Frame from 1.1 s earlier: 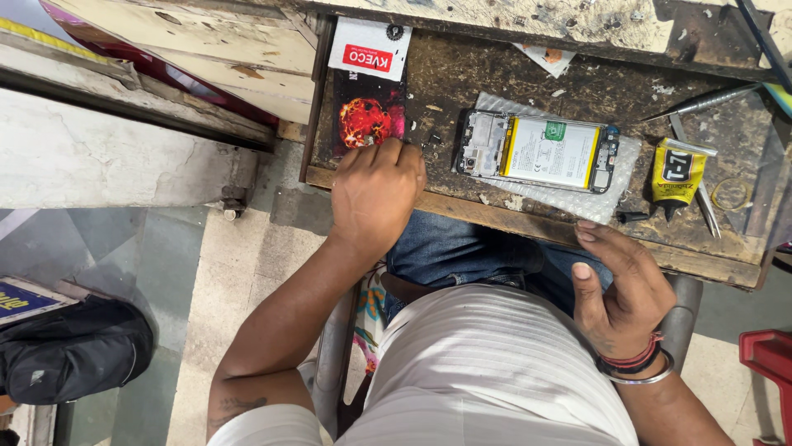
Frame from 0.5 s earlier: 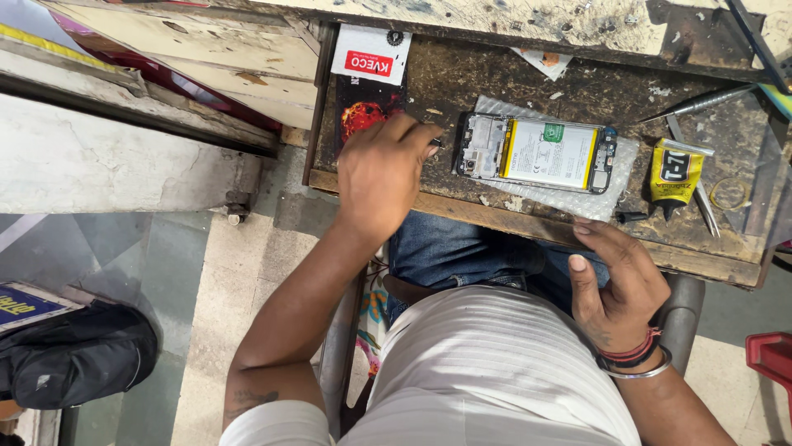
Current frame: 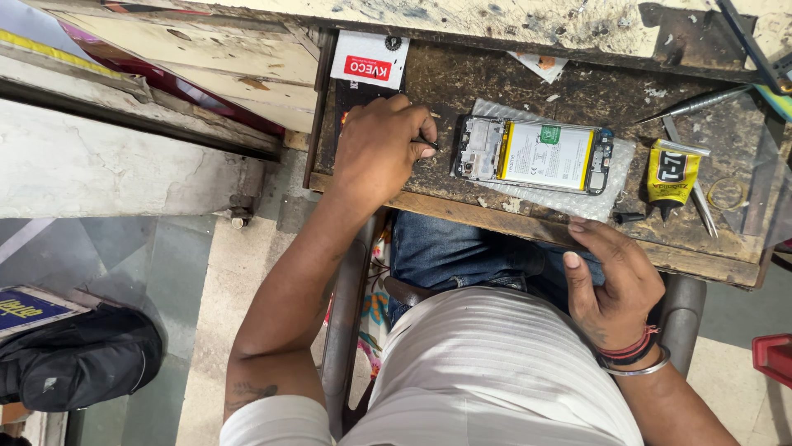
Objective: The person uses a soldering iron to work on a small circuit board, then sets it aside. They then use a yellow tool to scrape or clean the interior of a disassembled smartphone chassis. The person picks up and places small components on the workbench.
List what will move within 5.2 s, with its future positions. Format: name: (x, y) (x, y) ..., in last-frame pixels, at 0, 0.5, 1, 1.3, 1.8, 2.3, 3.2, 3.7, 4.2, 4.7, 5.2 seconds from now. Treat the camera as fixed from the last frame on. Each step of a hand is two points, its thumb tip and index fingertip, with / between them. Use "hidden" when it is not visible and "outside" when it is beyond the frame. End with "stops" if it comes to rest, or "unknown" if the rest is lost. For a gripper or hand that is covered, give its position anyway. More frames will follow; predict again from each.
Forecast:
small black phone component: (428, 144) (455, 184) (492, 241) (508, 241) (518, 237) (530, 234) (527, 206) hidden hidden hidden hidden
left hand: (434, 150)/(426, 138) (430, 157)/(420, 153) (491, 244)/(473, 238) (500, 235)/(483, 227) (506, 235)/(498, 231) (494, 233)/(487, 216) (499, 207)/(486, 192) (492, 216)/(501, 194) (490, 225)/(502, 201) stops
right hand: (567, 245)/(576, 228) (571, 246)/(580, 230) (508, 255)/(528, 232) (511, 247)/(533, 230) (528, 241)/(536, 234) (542, 228)/(551, 225) (545, 210)/(547, 194) (551, 222)/(547, 200) (547, 224)/(546, 204) (544, 224)/(543, 205) (540, 225)/(541, 206)

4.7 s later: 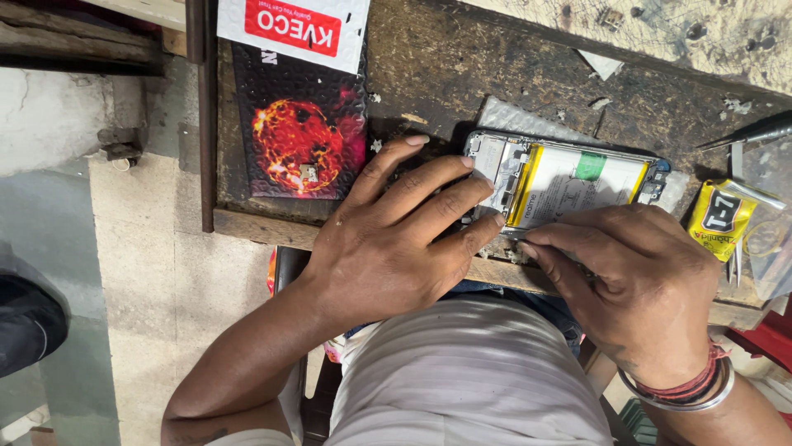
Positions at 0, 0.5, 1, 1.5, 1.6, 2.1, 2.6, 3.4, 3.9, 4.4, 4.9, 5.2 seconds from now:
disassembled smartphone chassis with battery: (562, 191) (562, 191) (562, 191) (562, 191) (562, 191) (562, 191) (562, 191) (562, 191) (562, 191) (552, 182) (567, 170) (569, 190)
left hand: (472, 246)/(486, 222) (472, 244)/(484, 223) (471, 241)/(481, 222) (461, 236)/(474, 216) (457, 233)/(472, 214) (441, 216)/(460, 199) (440, 210)/(457, 192) (446, 207)/(462, 187) (461, 208)/(470, 167) (468, 204)/(479, 142) (499, 154)/(516, 89) (526, 187)/(541, 113)
right hand: (537, 248)/(540, 229) (533, 249)/(538, 229) (529, 255)/(535, 230) (531, 252)/(541, 231) (530, 251)/(542, 231) (515, 236)/(531, 221) (511, 225)/(527, 213) (519, 218)/(533, 209) (533, 214)/(548, 182) (534, 199)/(538, 144) (593, 158)/(587, 122) (586, 157)/(587, 129)

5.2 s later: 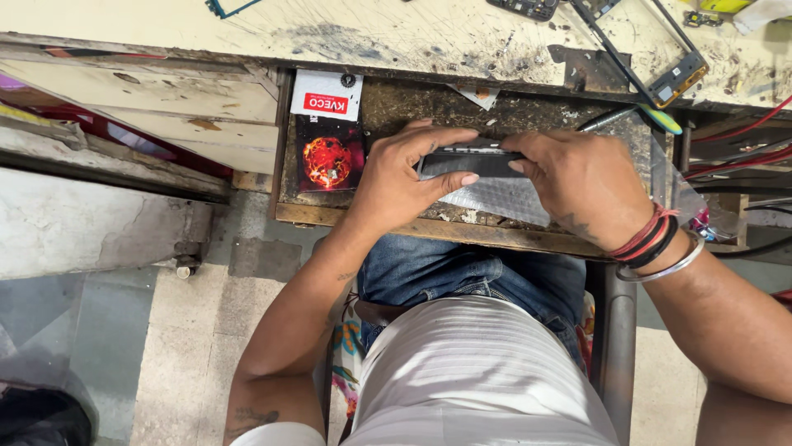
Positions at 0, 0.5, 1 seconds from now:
left hand: (476, 181)/(471, 133) (480, 163)/(479, 150) (479, 165)/(479, 155)
right hand: (514, 164)/(510, 147) (509, 174)/(505, 154) (496, 172)/(499, 152)

